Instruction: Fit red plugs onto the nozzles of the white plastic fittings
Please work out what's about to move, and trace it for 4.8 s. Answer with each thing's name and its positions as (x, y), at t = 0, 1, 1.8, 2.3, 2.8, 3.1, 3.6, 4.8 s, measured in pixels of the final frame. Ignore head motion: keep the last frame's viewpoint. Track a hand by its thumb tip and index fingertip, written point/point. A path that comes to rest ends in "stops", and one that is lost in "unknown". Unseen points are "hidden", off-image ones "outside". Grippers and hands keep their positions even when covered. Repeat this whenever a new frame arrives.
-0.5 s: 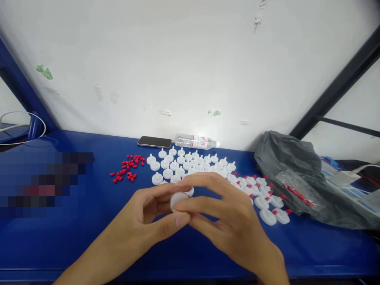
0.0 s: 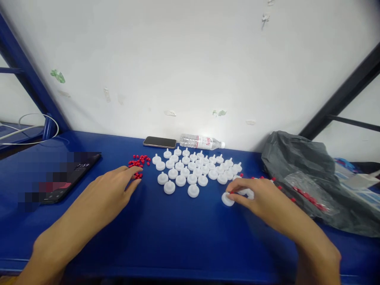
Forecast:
white plastic nozzle fitting: (193, 191) (197, 200) (188, 207) (189, 206) (184, 197) (186, 190) (181, 196) (183, 209)
small red plug: hidden (140, 176) (173, 200) (176, 202) (171, 196) (173, 196) (181, 214) (183, 199)
left hand: (140, 179)/(142, 173) (137, 185)/(136, 191) (172, 202)/(179, 204) (176, 202)/(180, 205) (173, 200)/(177, 198) (177, 199)/(180, 180) (182, 220)/(185, 179) (177, 197)/(176, 202)
right hand: (229, 192)/(227, 197) (198, 200)/(196, 197) (176, 213)/(175, 193) (172, 217)/(173, 194) (178, 211)/(176, 184) (183, 200)/(178, 181) (166, 246)/(170, 191) (178, 205)/(179, 204)

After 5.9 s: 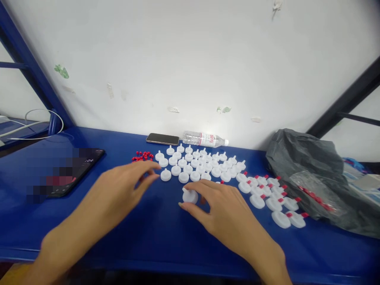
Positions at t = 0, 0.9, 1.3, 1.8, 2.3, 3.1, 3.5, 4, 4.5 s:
white plastic nozzle fitting: (190, 196) (186, 200) (186, 201) (181, 197) (179, 200) (185, 192) (185, 191) (182, 197) (183, 193)
small red plug: hidden (122, 173) (125, 167) (177, 185) (179, 187) (182, 190) (178, 191) (181, 203) (185, 188)
left hand: (156, 177)/(157, 173) (119, 171)/(122, 175) (125, 166)/(127, 170) (175, 184)/(181, 185) (177, 187)/(184, 191) (178, 190)/(187, 192) (183, 192)/(184, 182) (198, 207)/(202, 193) (171, 177)/(171, 170)
right hand: (182, 203)/(182, 193) (180, 205)/(181, 198) (180, 207)/(180, 195) (175, 205)/(177, 199) (169, 213)/(175, 203) (176, 204)/(177, 176) (179, 203)/(181, 177) (181, 199)/(179, 189) (184, 192)/(182, 192)

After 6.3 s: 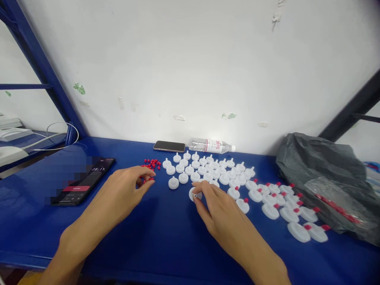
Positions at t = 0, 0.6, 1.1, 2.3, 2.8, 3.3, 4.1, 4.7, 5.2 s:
white plastic nozzle fitting: (195, 194) (193, 206) (195, 196) (197, 204) (257, 189) (267, 227) (261, 221) (257, 218) (257, 218)
white plastic nozzle fitting: (173, 183) (173, 183) (173, 183) (173, 183) (173, 183) (173, 183) (178, 193) (191, 218) (196, 205)
small red plug: (151, 178) (183, 200) (184, 198) hidden (262, 189) (269, 217) (264, 214) (260, 212) (260, 212)
left hand: (155, 179)/(155, 180) (187, 202)/(189, 202) (186, 200)/(184, 212) (189, 206)/(184, 227) (136, 196)/(140, 191) unknown
right hand: (199, 198)/(192, 197) (184, 214)/(190, 203) (191, 208)/(189, 189) (190, 217)/(194, 200) (254, 197)/(256, 185) (262, 215)/(262, 220) (241, 214)/(234, 199) (189, 223)/(189, 218) (192, 213)/(189, 202)

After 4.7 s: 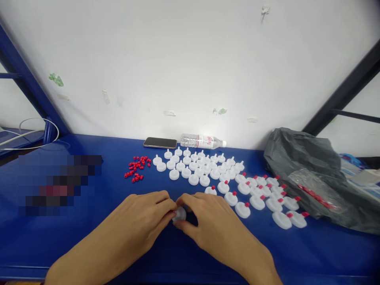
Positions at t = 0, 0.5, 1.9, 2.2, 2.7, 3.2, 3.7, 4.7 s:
white plastic nozzle fitting: (179, 215) (184, 201) (189, 206) (233, 198) (264, 218) (259, 215) stops
white plastic nozzle fitting: (174, 174) (174, 174) (174, 174) (174, 174) (174, 174) (175, 174) (181, 188) (184, 198)
small red plug: hidden hidden (181, 202) (238, 196) (272, 213) hidden hidden (265, 209)
left hand: (168, 212)/(173, 219) (168, 204)/(175, 207) (181, 204)/(174, 220) (164, 192)/(165, 177) (163, 195)/(168, 175) (166, 188)/(170, 167) (162, 189)/(167, 176) (146, 183)/(144, 184)
right hand: (178, 219)/(178, 214) (180, 209)/(178, 198) (180, 210)/(174, 198) (233, 199)/(231, 200) (269, 216)/(266, 219) (264, 204)/(255, 194) (225, 203)/(218, 192) (186, 202)/(183, 197)

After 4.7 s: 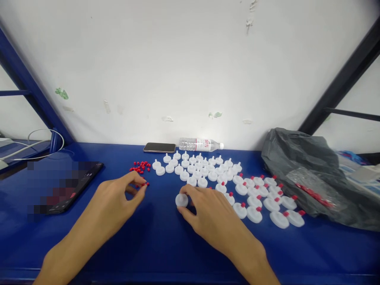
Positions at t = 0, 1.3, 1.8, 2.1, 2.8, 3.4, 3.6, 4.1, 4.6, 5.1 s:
white plastic nozzle fitting: (182, 200) (177, 202) (171, 204) (169, 206) (175, 206) (283, 231) (285, 233) (278, 220) (270, 228) (270, 228)
white plastic nozzle fitting: (192, 181) (192, 181) (192, 181) (192, 181) (192, 181) (192, 181) (192, 181) (193, 183) (177, 210) (187, 217)
small red plug: (147, 184) hidden hidden hidden hidden (277, 220) (286, 228) (281, 225) (276, 223) (276, 223)
left hand: (144, 187)/(143, 188) (171, 200)/(166, 207) (165, 196)/(164, 225) (163, 197)/(159, 229) (164, 201)/(160, 231) (179, 209)/(184, 200) (182, 203)/(186, 184) (187, 198)/(191, 178) (177, 202)/(173, 208) (175, 201)/(172, 212)
right hand: (183, 204)/(181, 200) (172, 211)/(168, 194) (165, 215)/(160, 191) (162, 216)/(156, 191) (175, 209)/(162, 196) (269, 220)/(270, 218) (276, 227)/(281, 234) (278, 219)/(271, 214) (274, 210)/(265, 203) (184, 228)/(183, 211)

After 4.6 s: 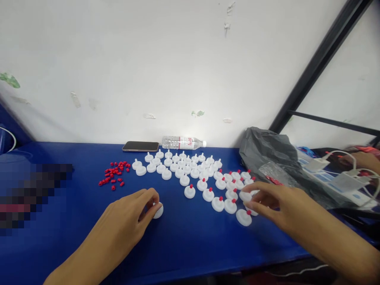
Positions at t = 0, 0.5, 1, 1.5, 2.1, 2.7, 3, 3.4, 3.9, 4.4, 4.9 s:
white plastic nozzle fitting: (157, 211) (165, 217) (175, 216) (175, 215) (165, 222) (157, 210) (151, 210) (143, 220) (173, 205) (181, 199) (206, 194)
small red plug: (113, 188) (113, 188) (112, 187) (127, 207) (149, 222) hidden hidden hidden (162, 205) (182, 194) hidden
left hand: (158, 202)/(154, 209) (153, 202)/(150, 213) (112, 187)/(114, 185) (128, 206)/(124, 213) (153, 225)/(155, 227) (141, 215)/(141, 233) (131, 220)/(122, 244) unknown
right hand: (247, 202)/(240, 196) (163, 229)/(163, 211) (172, 224)/(171, 209) (173, 224)/(169, 213) (165, 233)/(158, 224) (149, 223)/(137, 202) (137, 229)/(134, 199) (126, 244)/(127, 208) (163, 206)/(161, 209) (182, 194)/(177, 199) (207, 187)/(196, 187)

